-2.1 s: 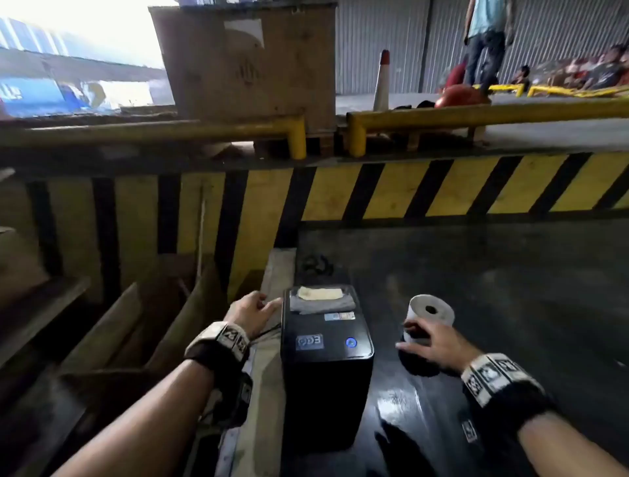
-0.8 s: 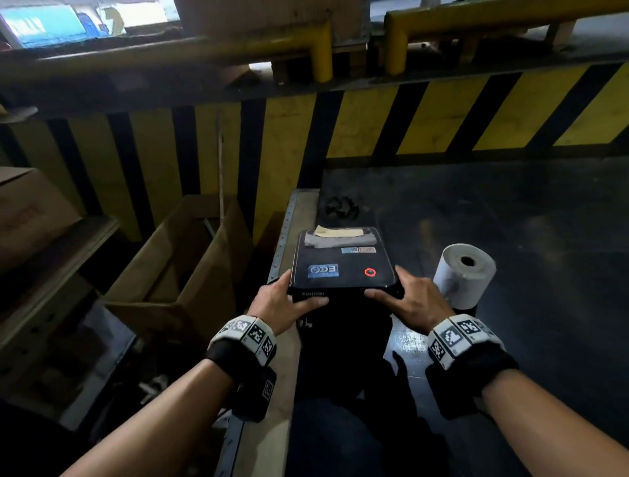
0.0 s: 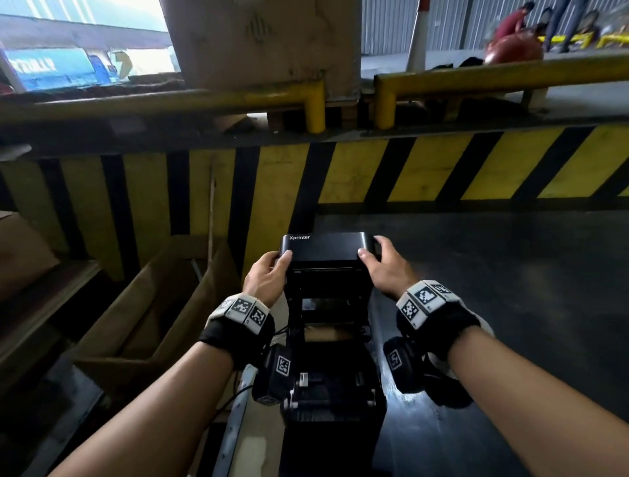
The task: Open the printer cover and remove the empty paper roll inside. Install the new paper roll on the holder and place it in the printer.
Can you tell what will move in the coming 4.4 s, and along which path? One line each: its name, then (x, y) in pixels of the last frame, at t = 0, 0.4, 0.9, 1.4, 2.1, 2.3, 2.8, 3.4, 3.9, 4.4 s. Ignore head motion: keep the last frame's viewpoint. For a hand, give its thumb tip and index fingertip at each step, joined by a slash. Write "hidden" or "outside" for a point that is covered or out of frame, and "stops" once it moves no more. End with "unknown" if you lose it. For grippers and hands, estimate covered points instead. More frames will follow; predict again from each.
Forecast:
empty brown cardboard core: (327, 333) (327, 333) (327, 333) (328, 327) (439, 387) (472, 429) (515, 451) (496, 461) (503, 476) outside
black roll holder spindle: hidden hidden (353, 334) (353, 327) (487, 399) (522, 448) (560, 461) (538, 457) (559, 459) (548, 467)
black holder end plate: hidden hidden (302, 334) (303, 328) (392, 377) (424, 414) (444, 436) (435, 474) hidden hidden
left hand: (290, 251)/(286, 258) (297, 255)/(290, 250) (300, 295)/(277, 283) (312, 335)/(305, 314) (393, 384)/(400, 364) (424, 428)/(429, 403) (456, 469)/(439, 430) outside/(431, 436) outside/(462, 472) outside
right hand: (361, 249)/(373, 237) (356, 261)/(372, 236) (363, 314)/(376, 292) (347, 350)/(354, 317) (493, 397)/(486, 389) (528, 440)/(520, 439) (566, 457)/(551, 454) (533, 441)/(526, 445) (570, 442)/(558, 445) (576, 443)/(570, 447)

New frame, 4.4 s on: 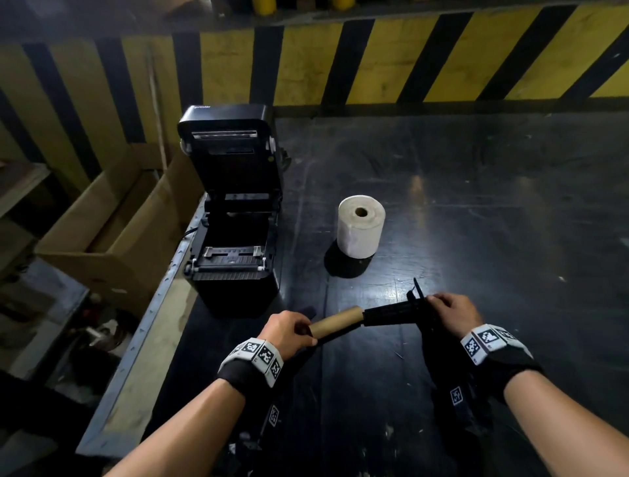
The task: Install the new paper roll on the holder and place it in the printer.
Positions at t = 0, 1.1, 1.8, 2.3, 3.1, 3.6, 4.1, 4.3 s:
white paper roll: (360, 226) (356, 222) (383, 206) (374, 215) (372, 233) (357, 249) (363, 257) (362, 258)
small white paper scrap: hidden hidden hidden hidden (395, 222) (417, 228) (432, 273) (434, 273)
left hand: (316, 339)/(313, 326) (343, 240)/(348, 222) (379, 192)/(360, 184) (379, 196)/(356, 179) (378, 218)/(358, 199) (362, 235)/(340, 221) (367, 248)/(341, 231) (362, 248)/(340, 235)
right hand: (428, 298)/(426, 303) (344, 231)/(349, 208) (407, 182)/(401, 180) (392, 197)/(393, 195) (388, 222)/(392, 226) (417, 231)/(420, 232) (432, 279)/(438, 276) (435, 270)/(441, 268)

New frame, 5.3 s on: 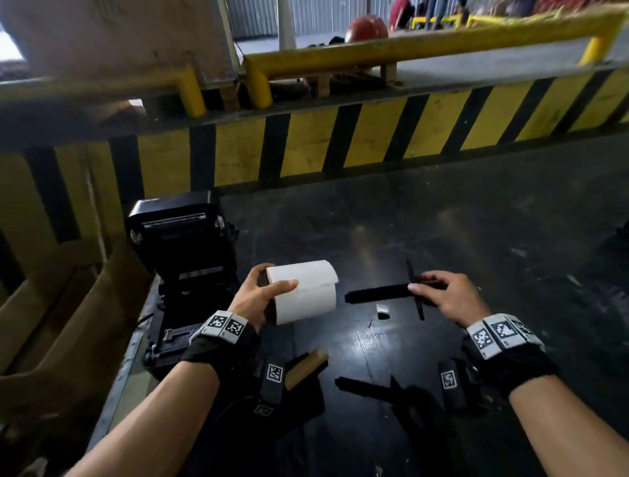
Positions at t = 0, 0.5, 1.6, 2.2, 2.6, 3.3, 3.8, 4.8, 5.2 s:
white paper roll: (303, 291) (262, 294) (234, 342) (234, 342) (276, 350) (316, 339) (308, 341) (306, 283) (276, 273)
black roll holder spindle: (388, 292) (353, 277) (284, 346) (279, 352) (315, 335) (347, 319) (337, 317) (341, 289) (312, 264)
black holder end plate: hidden hidden hidden hidden hidden (272, 381) (268, 387) (266, 283) (239, 282)
left hand: (297, 282)/(282, 268) (246, 289)/(245, 265) (200, 347)/(225, 299) (208, 348)/(227, 297) (239, 327)/(253, 319) (270, 387)/(257, 384) (265, 397)/(256, 384) (255, 283)/(258, 276) (235, 273)/(247, 270)
right hand: (409, 287)/(414, 280) (378, 279)/(381, 268) (283, 338)/(281, 327) (253, 306)/(249, 306) (281, 325)/(294, 304) (326, 317)/(326, 311) (314, 317)/(314, 307) (321, 261)/(315, 258) (288, 253)/(282, 242)

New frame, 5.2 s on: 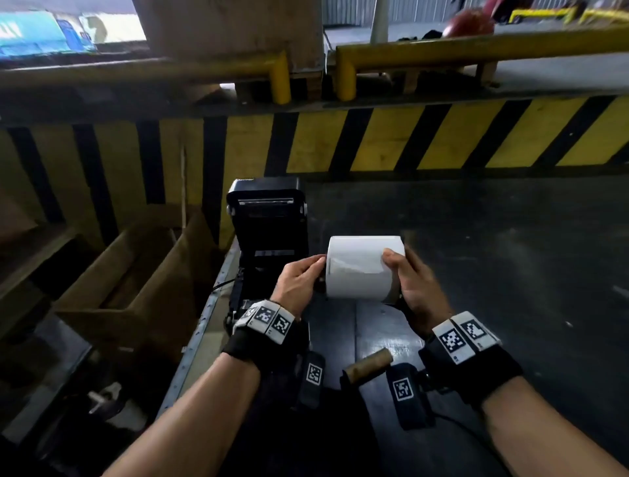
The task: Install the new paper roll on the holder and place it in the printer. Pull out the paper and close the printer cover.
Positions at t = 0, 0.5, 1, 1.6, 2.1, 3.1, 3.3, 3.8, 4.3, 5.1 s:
white paper roll: (365, 268) (269, 275) (226, 238) (250, 246) (268, 263) (272, 268) (275, 267) (274, 272) (268, 269) (272, 273)
black roll holder spindle: (403, 266) (319, 264) (284, 236) (295, 248) (304, 265) (307, 268) stops
black holder end plate: (325, 269) (233, 272) (188, 242) (222, 245) (244, 263) (247, 267) (250, 267) stops
left hand: (324, 260)/(332, 260) (257, 261)/(262, 274) (206, 244)/(214, 227) (235, 252)/(241, 231) (256, 270)/(249, 248) (258, 276)/(249, 253) (260, 275)/(251, 252) (261, 283)/(251, 260) (253, 275)/(245, 274) (255, 294)/(244, 305)
right hand: (384, 251)/(379, 239) (277, 241)/(291, 238) (267, 228)/(263, 231) (279, 249)/(278, 249) (292, 264)/(298, 262) (297, 267)/(298, 263) (299, 266)/(300, 262) (299, 267)/(298, 264) (282, 273)/(295, 283) (288, 293)/(294, 298)

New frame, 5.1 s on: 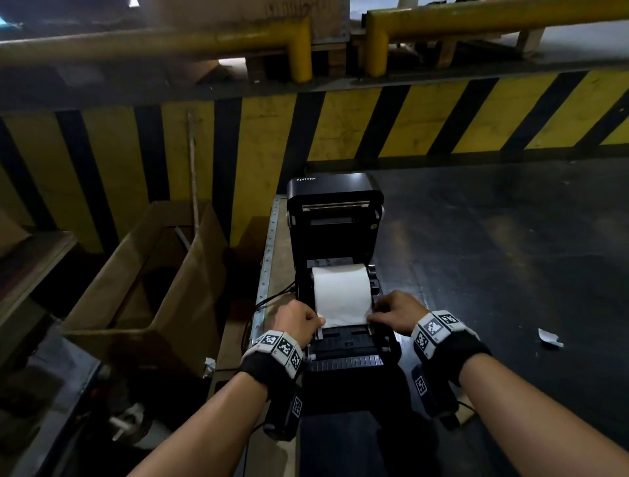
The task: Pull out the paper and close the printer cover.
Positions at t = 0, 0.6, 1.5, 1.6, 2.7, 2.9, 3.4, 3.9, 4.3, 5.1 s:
white paper roll: (342, 292) (342, 292) (342, 292) (342, 292) (344, 292) (344, 293) (343, 296) (343, 302) (344, 311) (356, 401)
left hand: (325, 318)/(315, 333) (326, 321)/(319, 324) (325, 321)/(317, 322) (324, 321)/(317, 323) (320, 316)/(314, 315) (333, 336)/(331, 324) (334, 340)/(333, 337) (340, 363)/(336, 342) (332, 372)/(339, 367) (323, 302)/(317, 297)
right hand: (367, 316)/(371, 320) (363, 313)/(368, 319) (361, 319)/(370, 321) (364, 320)/(370, 320) (364, 322)/(370, 321) (364, 322)/(371, 319) (363, 340)/(367, 330) (366, 356)/(366, 357) (373, 377)/(374, 375) (380, 321)/(383, 316)

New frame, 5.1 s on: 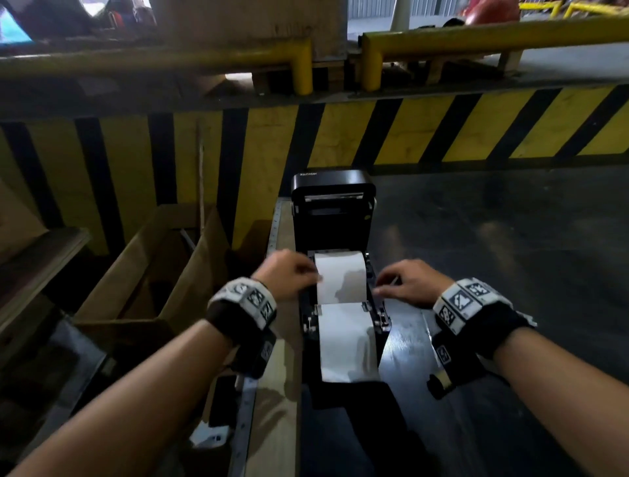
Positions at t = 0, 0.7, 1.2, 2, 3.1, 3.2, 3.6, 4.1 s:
black printer cover: (332, 208) (333, 207) (339, 224) (343, 273) stops
left hand: (322, 276)/(317, 273) (307, 173)/(298, 181) (313, 210)/(301, 211) (332, 305)/(312, 277) (329, 310)/(314, 281) stops
right hand: (372, 291)/(375, 289) (357, 174)/(365, 175) (369, 214)/(374, 205) (367, 303)/(372, 279) (371, 309)/(374, 281) stops

